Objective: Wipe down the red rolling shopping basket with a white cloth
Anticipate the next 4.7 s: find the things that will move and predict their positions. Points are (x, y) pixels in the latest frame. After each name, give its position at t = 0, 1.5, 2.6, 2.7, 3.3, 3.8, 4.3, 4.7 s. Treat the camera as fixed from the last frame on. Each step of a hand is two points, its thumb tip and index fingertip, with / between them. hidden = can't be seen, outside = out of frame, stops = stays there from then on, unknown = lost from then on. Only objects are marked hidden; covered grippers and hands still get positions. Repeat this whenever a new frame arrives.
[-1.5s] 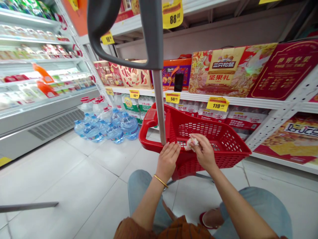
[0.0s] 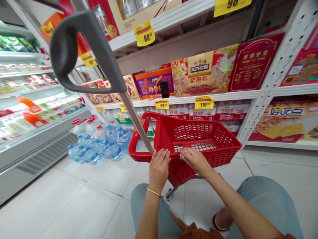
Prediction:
red rolling shopping basket: (184, 139) (179, 146) (179, 144) (179, 144) (178, 144) (175, 143) (172, 144) (170, 145)
small white cloth: (181, 155) (181, 161) (179, 161) (180, 160) (194, 158) (187, 158) (187, 160) (195, 159)
left hand: (168, 159)/(171, 151) (175, 163)/(179, 156) (174, 162)/(179, 157) (174, 162)/(178, 157) (171, 161)/(177, 156) (180, 161)/(180, 153) (184, 163)/(185, 155) (183, 162)/(185, 156)
right hand: (182, 157)/(178, 151) (182, 161)/(178, 154) (179, 162)/(177, 156) (180, 162)/(178, 156) (192, 159)/(190, 154) (186, 159)/(185, 154) (188, 161)/(186, 156) (194, 160)/(192, 155)

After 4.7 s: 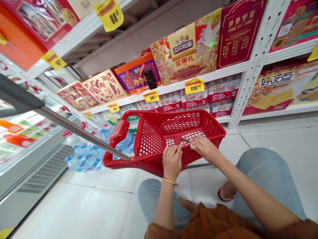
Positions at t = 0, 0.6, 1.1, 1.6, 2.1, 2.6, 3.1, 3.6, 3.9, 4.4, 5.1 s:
red rolling shopping basket: (165, 137) (164, 137) (164, 137) (163, 137) (162, 136) (162, 138) (161, 137) (159, 138) stops
small white cloth: (192, 146) (183, 152) (191, 147) (183, 149) (192, 147) (187, 147) (188, 147) (201, 143) (189, 146) stops
left hand: (180, 152)/(182, 145) (177, 154)/(181, 147) (177, 154)/(181, 146) (179, 152)/(181, 147) (177, 151)/(179, 147) (177, 150)/(177, 144) (187, 150)/(185, 141) stops
right hand: (192, 147)/(189, 143) (182, 153)/(179, 145) (193, 147)/(187, 141) (186, 150)/(180, 145) (194, 146)/(189, 142) (189, 147)/(185, 143) (191, 147)/(185, 143) (202, 145)/(197, 138) (192, 147)/(187, 140) stops

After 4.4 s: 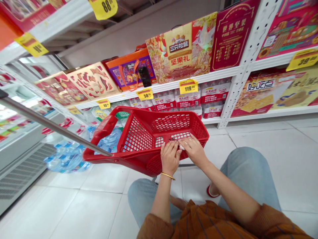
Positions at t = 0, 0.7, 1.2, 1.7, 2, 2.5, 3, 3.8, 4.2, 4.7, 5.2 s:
small white cloth: (181, 146) (181, 147) (185, 146) (182, 146) (177, 147) (187, 145) (176, 148) (183, 146) (184, 145) (187, 145) (192, 145)
left hand: (179, 149)/(179, 142) (179, 149)/(179, 143) (178, 149)/(178, 144) (180, 151)/(178, 143) (178, 150)/(177, 143) (176, 149)/(176, 143) (174, 149)/(175, 143) (175, 149)/(175, 144) (185, 150)/(181, 139) (189, 151)/(183, 140) (188, 152)/(182, 141)
right hand: (183, 147)/(178, 141) (185, 148)/(179, 141) (188, 146)/(182, 141) (185, 147)/(179, 142) (180, 148)/(174, 142) (191, 145)/(184, 140) (178, 149)/(172, 142) (186, 146)/(180, 141) (187, 146)/(182, 141) (189, 146)/(184, 141) (194, 145)/(188, 140)

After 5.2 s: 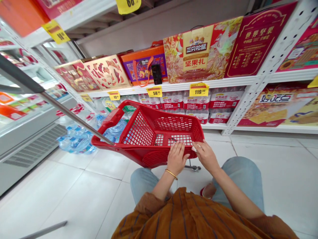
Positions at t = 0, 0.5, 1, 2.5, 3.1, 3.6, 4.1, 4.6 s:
red rolling shopping basket: (151, 133) (151, 132) (150, 133) (150, 133) (149, 132) (149, 132) (150, 130) (155, 126)
small white cloth: (194, 149) (186, 149) (194, 149) (192, 152) (187, 155) (190, 153) (184, 154) (179, 154)
left hand: (189, 154)/(185, 144) (187, 155)/(184, 144) (187, 155)/(185, 144) (182, 156)/(181, 147) (192, 161)/(185, 147) (191, 162)/(186, 149) (186, 163)/(183, 150) (182, 160)/(179, 150)
right hand: (195, 150)/(191, 143) (189, 151)/(183, 144) (196, 150)/(191, 143) (195, 153)/(189, 145) (188, 156)/(183, 148) (190, 154)/(185, 149) (185, 156)/(181, 151) (181, 155)/(177, 150)

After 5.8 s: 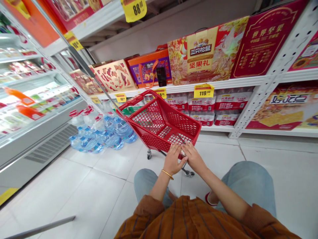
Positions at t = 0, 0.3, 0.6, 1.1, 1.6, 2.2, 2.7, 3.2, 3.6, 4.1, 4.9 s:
red rolling shopping basket: (162, 123) (162, 123) (161, 124) (160, 125) (158, 126) (163, 127) (170, 126) (175, 128) (178, 129) stops
small white cloth: (182, 151) (186, 151) (189, 149) (186, 151) (186, 151) (195, 148) (193, 149) (191, 148) (190, 149) hidden hidden
left hand: (186, 158)/(183, 147) (184, 155)/(184, 148) (186, 155)/(186, 148) (181, 156)/(186, 149) (182, 156)/(186, 148) (189, 153)/(191, 145) (188, 153)/(194, 146) (189, 151)/(190, 146) (187, 149)/(190, 143) (185, 149)/(189, 144) (182, 152)/(187, 150)
right hand: (185, 154)/(180, 147) (187, 153)/(182, 147) (190, 150)/(186, 145) (187, 152)/(183, 147) (188, 152)/(183, 146) (195, 149)/(197, 141) (190, 152)/(196, 144) (189, 152)/(194, 145) (190, 152)/(192, 145) (185, 151)/(192, 145) (187, 152)/(191, 144)

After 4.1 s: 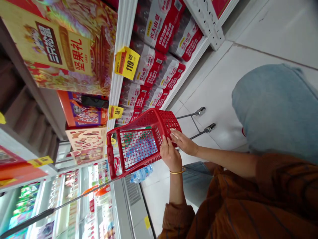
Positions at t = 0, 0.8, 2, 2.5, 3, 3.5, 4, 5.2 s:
red rolling shopping basket: (145, 139) (147, 139) (147, 138) (147, 138) (147, 138) (148, 136) (148, 133) (151, 135)
left hand: (171, 146)/(169, 136) (173, 147)/(175, 139) (174, 147)/(179, 142) (174, 147)/(178, 143) (174, 148)/(178, 143) (174, 141)/(176, 133) (171, 141)/(176, 137) (174, 148)/(180, 147)
right hand: (175, 142)/(171, 136) (177, 141)/(171, 133) (179, 140)/(174, 133) (178, 140)/(172, 132) (180, 139)/(174, 132) (177, 133)/(171, 125) (172, 136)/(167, 128) (177, 139)/(172, 132)

